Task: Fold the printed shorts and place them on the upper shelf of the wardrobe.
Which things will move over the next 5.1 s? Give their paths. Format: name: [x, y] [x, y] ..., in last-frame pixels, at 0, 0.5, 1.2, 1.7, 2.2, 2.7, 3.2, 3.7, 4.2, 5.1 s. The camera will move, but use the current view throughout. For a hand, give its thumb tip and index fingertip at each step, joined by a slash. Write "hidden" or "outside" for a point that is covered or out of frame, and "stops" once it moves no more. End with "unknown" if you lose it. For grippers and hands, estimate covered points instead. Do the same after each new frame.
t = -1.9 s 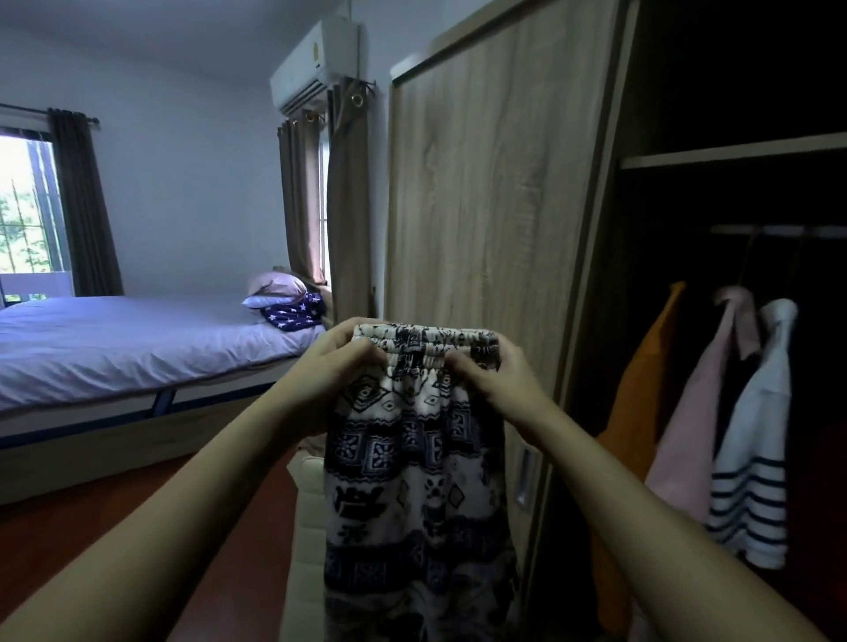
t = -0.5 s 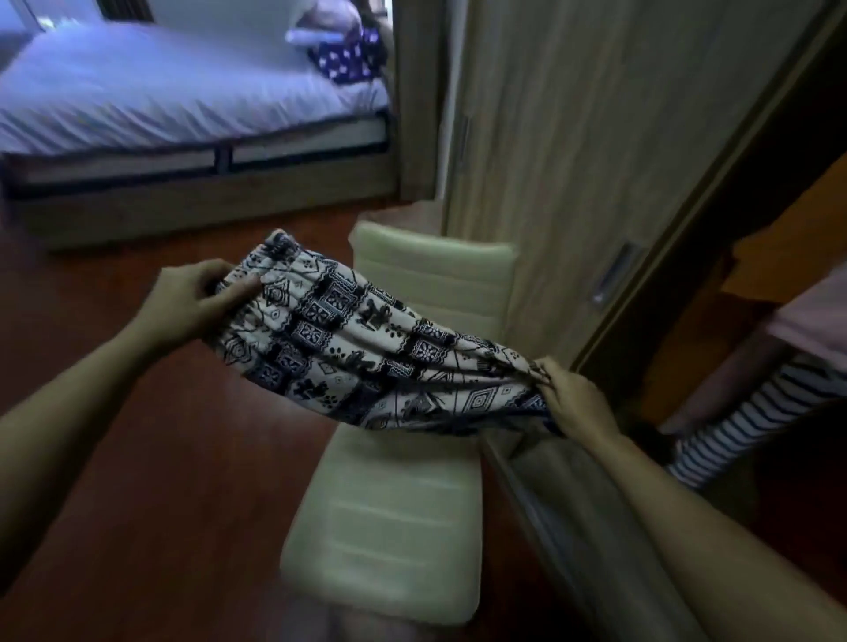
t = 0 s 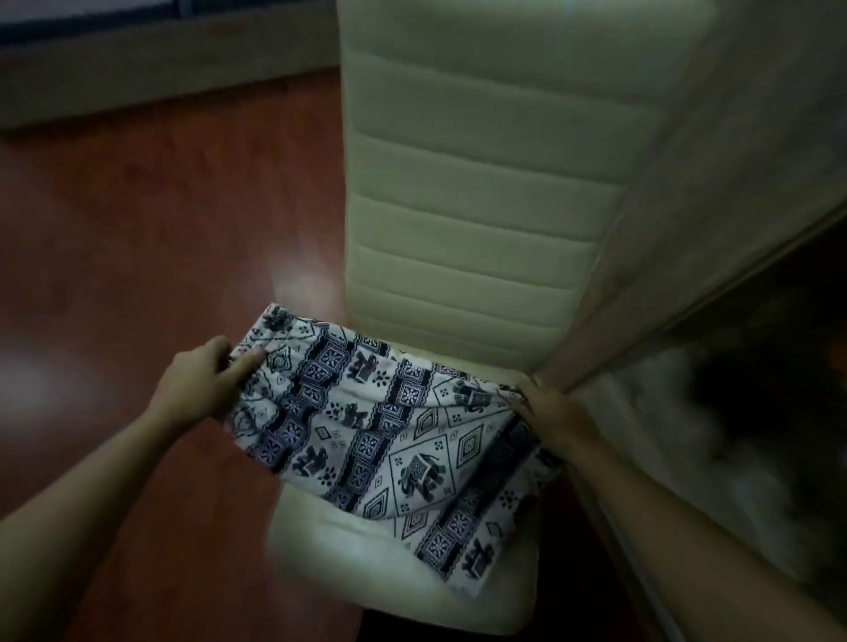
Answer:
elephant-print shorts: [390, 430] [434, 452] [435, 449] [423, 440] [423, 449] [427, 451] [426, 450] [427, 452] [457, 421] hidden
left hand: [273, 353]/[243, 375] [386, 387]/[361, 374] [385, 402]/[350, 380] [401, 362]/[404, 349] [401, 489]/[402, 468] [335, 398]/[326, 415] [405, 436]/[400, 401] [370, 438]/[328, 431] [395, 404]/[373, 387] unknown
right hand: [511, 398]/[518, 395] [495, 435]/[497, 424] [483, 458]/[501, 410] [499, 445]/[479, 463] [508, 439]/[501, 436] [539, 441]/[528, 450] [459, 451]/[476, 417] [480, 476]/[533, 483] [532, 446]/[555, 438] unknown

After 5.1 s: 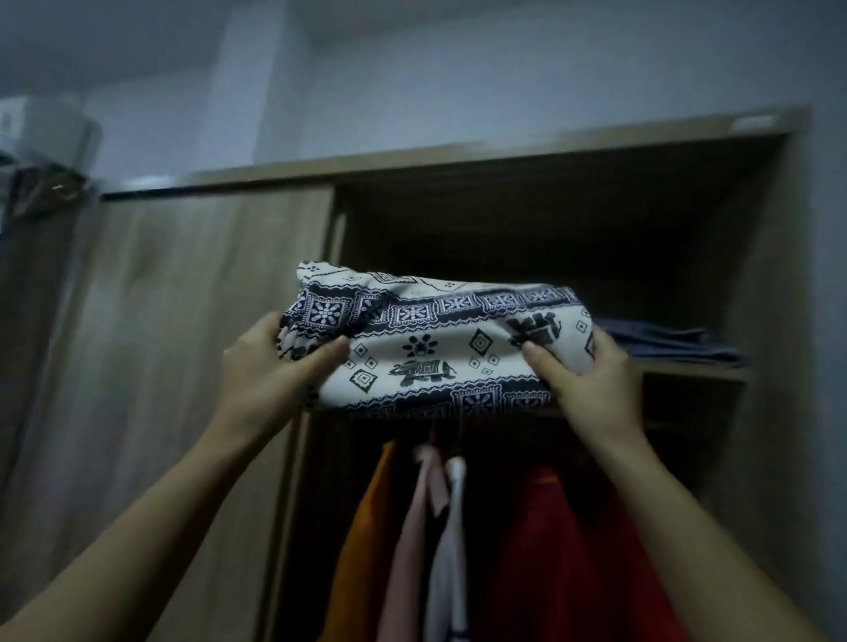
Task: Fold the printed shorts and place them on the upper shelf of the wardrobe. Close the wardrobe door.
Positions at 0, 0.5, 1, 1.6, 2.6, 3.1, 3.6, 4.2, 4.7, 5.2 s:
elephant-print shorts: [434, 342] [603, 272] [597, 320] [590, 324] hidden hidden hidden hidden hidden hidden
wooden sliding wardrobe door: [172, 390] [172, 390] [172, 390] [172, 390] [153, 624] [155, 621] [222, 612] outside outside outside
left hand: [352, 343]/[321, 326] [532, 261]/[508, 263] [540, 278]/[503, 276] [482, 316]/[483, 296] [232, 641]/[225, 589] outside/[228, 590] outside/[300, 632] outside outside outside
right hand: [524, 345]/[544, 331] [682, 256]/[710, 245] [668, 286]/[683, 257] [536, 356]/[537, 326] outside outside outside outside outside outside

